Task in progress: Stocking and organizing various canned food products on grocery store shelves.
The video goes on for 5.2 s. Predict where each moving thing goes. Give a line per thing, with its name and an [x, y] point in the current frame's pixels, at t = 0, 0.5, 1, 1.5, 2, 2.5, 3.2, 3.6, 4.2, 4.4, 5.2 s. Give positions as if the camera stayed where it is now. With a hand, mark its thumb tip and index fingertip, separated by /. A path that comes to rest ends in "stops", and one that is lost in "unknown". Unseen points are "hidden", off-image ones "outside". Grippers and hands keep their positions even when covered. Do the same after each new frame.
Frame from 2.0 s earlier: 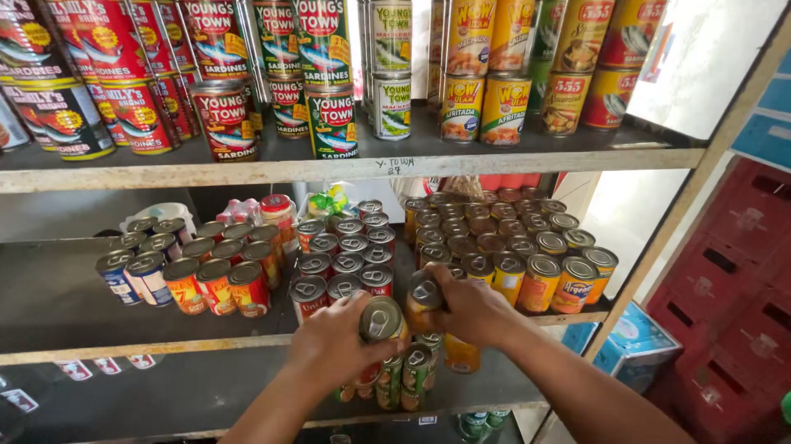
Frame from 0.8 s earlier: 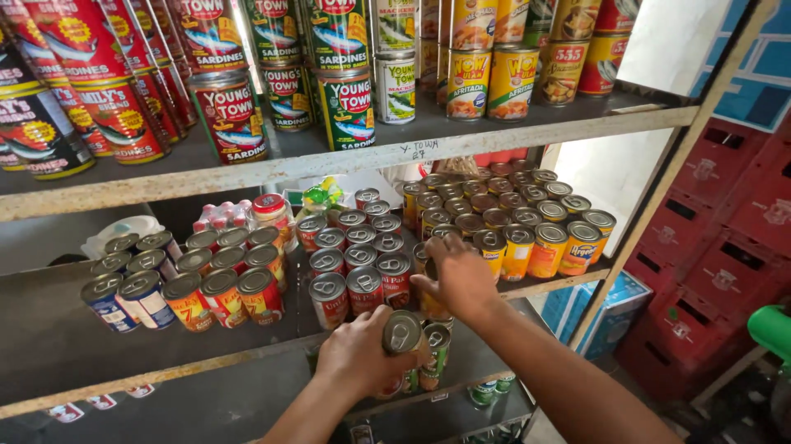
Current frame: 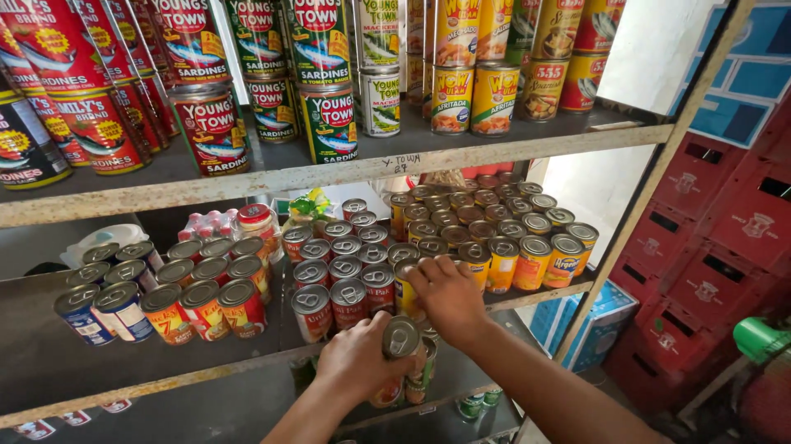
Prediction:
yellow pull-tab can: [409, 290] [407, 279] [418, 247] [418, 247] [418, 247] [418, 247] [418, 247] [418, 247] [418, 247] [418, 247] hidden
yellow and red Argentina can: [400, 342] [402, 342] [406, 334] [401, 288] [385, 296] [389, 294] [425, 296] [420, 285] [419, 278] [417, 280] [414, 284]
yellow and orange can: [387, 391] [388, 391] [390, 385] [435, 298] [417, 288] [416, 285] [451, 284] stops
left hand: [419, 367]/[388, 323] [418, 366]/[385, 313] [423, 361]/[391, 316] [428, 325]/[407, 281] [402, 321]/[390, 282] [407, 317]/[395, 278] [401, 278]/[419, 250] [397, 290]/[402, 251] [391, 292]/[391, 248] [389, 292]/[392, 248] [380, 317]/[386, 290]
right hand: [417, 305]/[408, 274] [415, 285]/[405, 265] [437, 322]/[419, 279] [426, 327]/[437, 281] [410, 306]/[422, 265] [410, 303]/[416, 260] [419, 329]/[446, 284] [415, 316]/[425, 270] [410, 302]/[424, 265] [410, 310]/[421, 271] [408, 333]/[406, 309]

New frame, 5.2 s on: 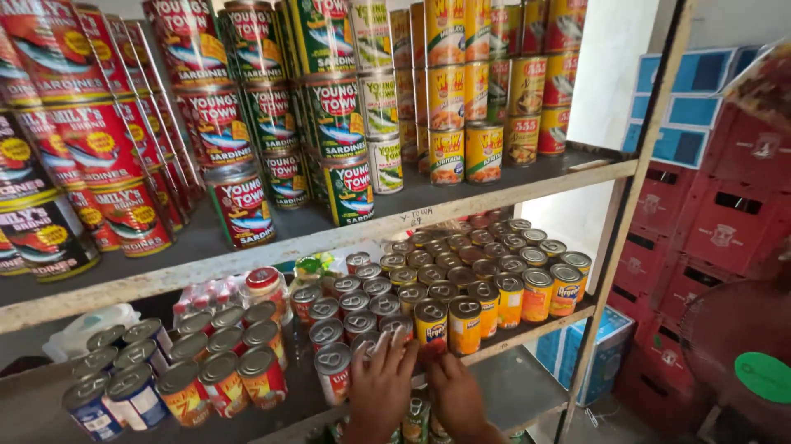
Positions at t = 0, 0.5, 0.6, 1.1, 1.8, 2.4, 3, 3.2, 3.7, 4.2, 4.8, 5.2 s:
gold 555 sardine can: [526, 86] [526, 86] [526, 86] [526, 86] [526, 86] [532, 90] [567, 63] [595, 54] [574, 73] [511, 192] outside outside
gold 555 sardine can: [522, 141] [522, 141] [522, 141] [522, 141] hidden hidden hidden [551, 100] [567, 102] [567, 178] outside outside
left hand: [408, 367]/[411, 339] [405, 373]/[411, 341] [407, 374]/[413, 341] [411, 371]/[417, 340] [582, 149]/[597, 108] [575, 88]/[537, 55] [582, 88]/[577, 45] [609, 81]/[605, 45] [591, 110]/[585, 67] [540, 244]/[518, 164] outside outside
right hand: [432, 380]/[428, 355] [429, 390]/[424, 355] [430, 391]/[425, 356] [439, 393]/[430, 353] [559, 119]/[586, 71] [528, 147]/[541, 127] [543, 121]/[570, 81] [557, 105]/[586, 71] [560, 114]/[607, 75] [609, 191]/[629, 141] outside outside

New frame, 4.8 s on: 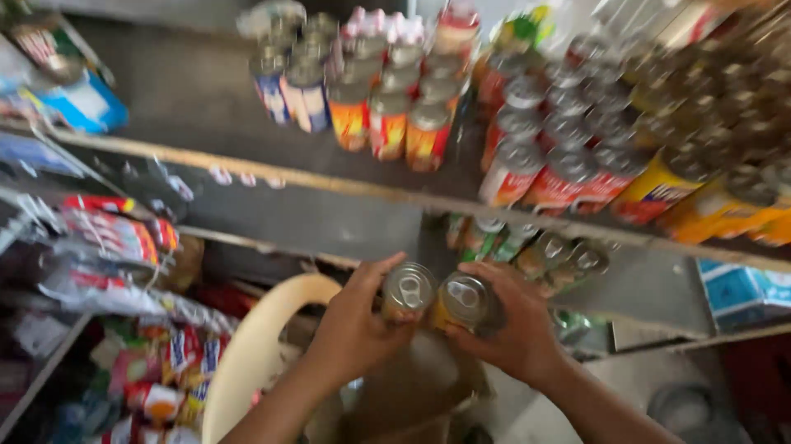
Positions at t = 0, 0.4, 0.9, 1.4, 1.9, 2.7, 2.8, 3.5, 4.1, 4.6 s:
gold 555 sardine can: [407, 294] [356, 345] [372, 379] [381, 350] [382, 322] stops
gold 555 sardine can: [461, 303] [401, 353] [403, 380] [399, 348] [413, 351] [417, 342] [420, 345] [411, 349] [403, 338] [412, 351]
small pale-labelled can: hidden hidden [369, 353] [369, 353] [370, 330] [377, 348] [376, 344] [365, 343] [370, 347] [375, 350]
left hand: [413, 328]/[401, 253] [375, 364]/[353, 320] [387, 393]/[368, 367] [386, 372]/[377, 359] [380, 342]/[379, 319] [373, 361]/[376, 345] [373, 355]/[374, 337] [384, 345]/[385, 331] [376, 341]/[374, 325] [398, 367]/[397, 357]
right hand: [454, 328]/[470, 265] [405, 375]/[407, 331] [409, 401]/[413, 368] [398, 369]/[406, 342] [429, 359]/[426, 346] [419, 362]/[418, 346] [423, 366]/[421, 354] [421, 363]/[425, 365] [416, 355]/[424, 328] [429, 398]/[434, 377]

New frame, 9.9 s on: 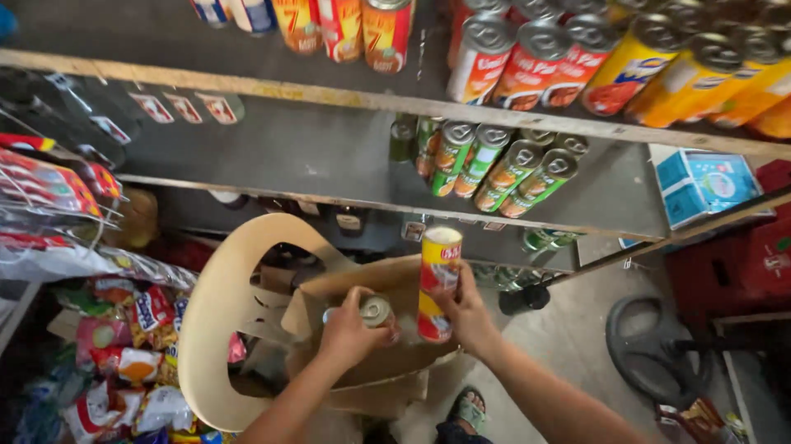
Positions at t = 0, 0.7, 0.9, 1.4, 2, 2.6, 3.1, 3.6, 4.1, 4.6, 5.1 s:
red and yellow 555 can: [377, 317] [358, 334] [353, 330] [343, 323] [343, 323] [343, 323] [343, 323] hidden hidden hidden hidden
red and yellow 555 can: [435, 314] [415, 338] [408, 333] [393, 333] [376, 327] [360, 320] [360, 320] hidden hidden hidden hidden
red and yellow 555 can: [440, 260] [419, 308] [413, 309] [397, 310] [408, 318] [397, 340] hidden hidden hidden hidden hidden
left hand: [391, 330]/[372, 296] [372, 340]/[353, 326] [356, 341]/[349, 327] [391, 343]/[386, 323] [360, 317]/[358, 304] [396, 349]/[391, 329] [384, 330]/[384, 317] [420, 302]/[426, 296] [592, 240]/[592, 177] outside outside
right hand: [437, 289]/[443, 263] [407, 328]/[422, 308] [402, 329]/[417, 309] [384, 329]/[398, 306] [411, 342]/[408, 334] [406, 351]/[399, 327] [403, 352]/[401, 337] [412, 321]/[403, 311] [619, 234]/[596, 212] outside outside

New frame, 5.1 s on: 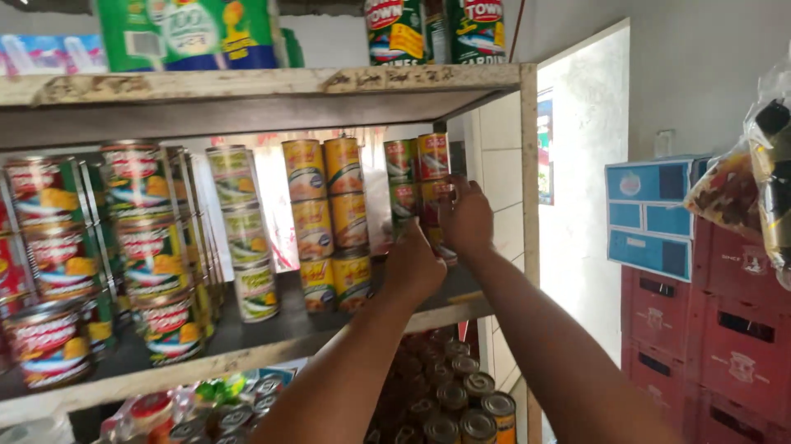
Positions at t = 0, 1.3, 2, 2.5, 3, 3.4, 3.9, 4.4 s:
stack of three red and yellow 555 cans: [436, 197] [437, 197] [441, 201] [442, 205] [429, 178] [255, 300] outside outside
left hand: [440, 255]/[415, 215] [458, 228]/[421, 202] [453, 252]/[440, 231] [453, 251]/[440, 234] [459, 265]/[440, 228] [313, 438]/[304, 341] outside outside
right hand: [444, 198]/[445, 180] [427, 179]/[464, 143] [421, 173]/[440, 161] [423, 183]/[443, 170] [388, 159]/[419, 132] [153, 268]/[227, 203] outside outside

